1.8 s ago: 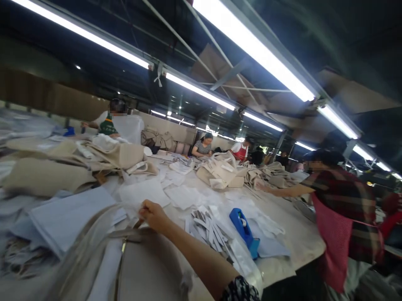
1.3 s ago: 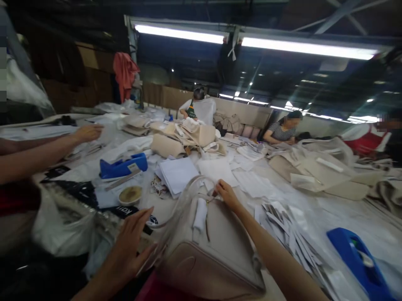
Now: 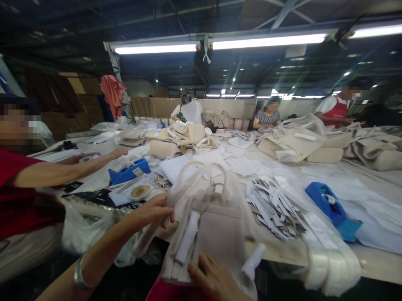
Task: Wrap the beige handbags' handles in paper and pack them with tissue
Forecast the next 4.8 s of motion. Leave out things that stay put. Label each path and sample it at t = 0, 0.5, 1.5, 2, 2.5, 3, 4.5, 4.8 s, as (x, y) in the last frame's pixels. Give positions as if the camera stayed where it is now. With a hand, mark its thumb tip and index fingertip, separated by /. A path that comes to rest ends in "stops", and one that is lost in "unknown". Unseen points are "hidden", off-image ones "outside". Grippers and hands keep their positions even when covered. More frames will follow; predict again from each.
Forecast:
beige handbag with wrapped straps: (210, 242) (215, 257) (214, 230) (214, 219) (211, 209) (213, 228) (206, 281) (202, 282)
white tissue sheet: (209, 159) (209, 159) (209, 159) (209, 159) (209, 159) (211, 161) (213, 215) (207, 218)
left hand: (176, 211)/(176, 209) (195, 209)/(190, 210) (177, 170)/(178, 168) (190, 170)/(183, 165) (211, 203)/(218, 200) (208, 204)/(216, 196) (189, 239)/(191, 231) outside
right hand: (197, 282)/(190, 271) (168, 279)/(175, 236) (243, 167)/(243, 164) (235, 174)/(237, 176) (220, 173)/(214, 168) (214, 176)/(214, 173) (219, 167)/(221, 170) (216, 185)/(215, 186)

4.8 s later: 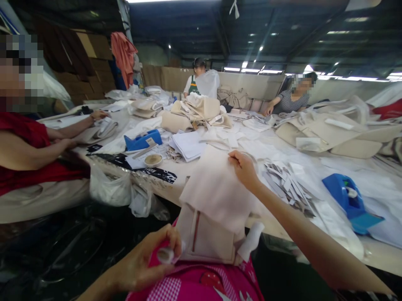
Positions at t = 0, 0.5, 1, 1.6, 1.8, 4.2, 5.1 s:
beige handbag with wrapped straps: (209, 238) (208, 255) (208, 246) (206, 244) (205, 243) (219, 198) (221, 195)
white tissue sheet: (219, 189) (210, 215) (212, 209) (210, 207) (210, 208) (222, 199) (222, 199)
left hand: (175, 262)/(171, 254) (196, 247)/(205, 247) (214, 224)/(228, 212) (214, 226)/(227, 213) (215, 224)/(227, 212) (224, 167)/(228, 159) (241, 161)/(241, 160)
right hand: (231, 160)/(229, 161) (207, 180)/(204, 182) (263, 223)/(273, 215) (240, 251)/(236, 238) (241, 264)/(235, 250) (261, 135)/(262, 137) outside

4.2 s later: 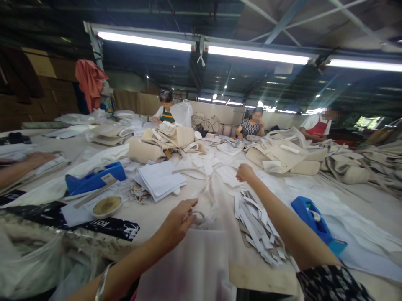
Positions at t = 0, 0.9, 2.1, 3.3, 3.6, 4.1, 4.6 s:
beige handbag with wrapped straps: (192, 263) (193, 263) (200, 287) outside outside outside outside
left hand: (195, 215)/(200, 202) (214, 205)/(215, 203) (218, 210)/(223, 217) (221, 202)/(220, 201) (217, 206)/(221, 200) (210, 212)/(215, 205) (219, 236)/(223, 232)
right hand: (232, 165)/(234, 167) (374, 132)/(390, 145) (212, 194)/(209, 189) (219, 240)/(214, 231) (226, 218)/(208, 231) (219, 228)/(216, 239) (223, 233)/(216, 239)

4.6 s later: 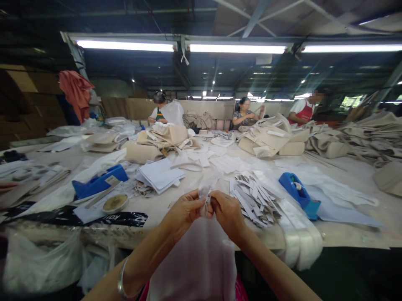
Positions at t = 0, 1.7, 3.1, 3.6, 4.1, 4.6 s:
beige handbag with wrapped straps: (195, 268) (182, 243) (192, 295) (195, 287) (197, 276) (198, 272)
right hand: (215, 200)/(210, 204) (200, 238)/(204, 240) (198, 279)/(195, 268) (206, 266)/(201, 253) (203, 249)/(202, 248) (208, 243)/(200, 244)

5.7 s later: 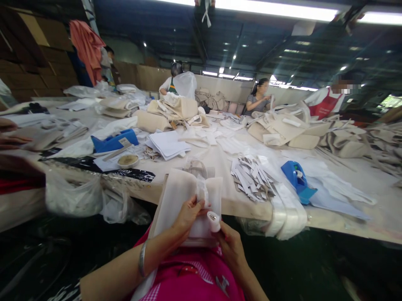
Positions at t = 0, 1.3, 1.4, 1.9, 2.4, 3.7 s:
beige handbag with wrapped straps: (187, 222) (178, 218) (176, 216) (178, 215) (174, 208) (175, 207)
left hand: (208, 199)/(207, 198) (207, 213)/(206, 207) (206, 212)/(206, 206) (205, 210)/(208, 213) stops

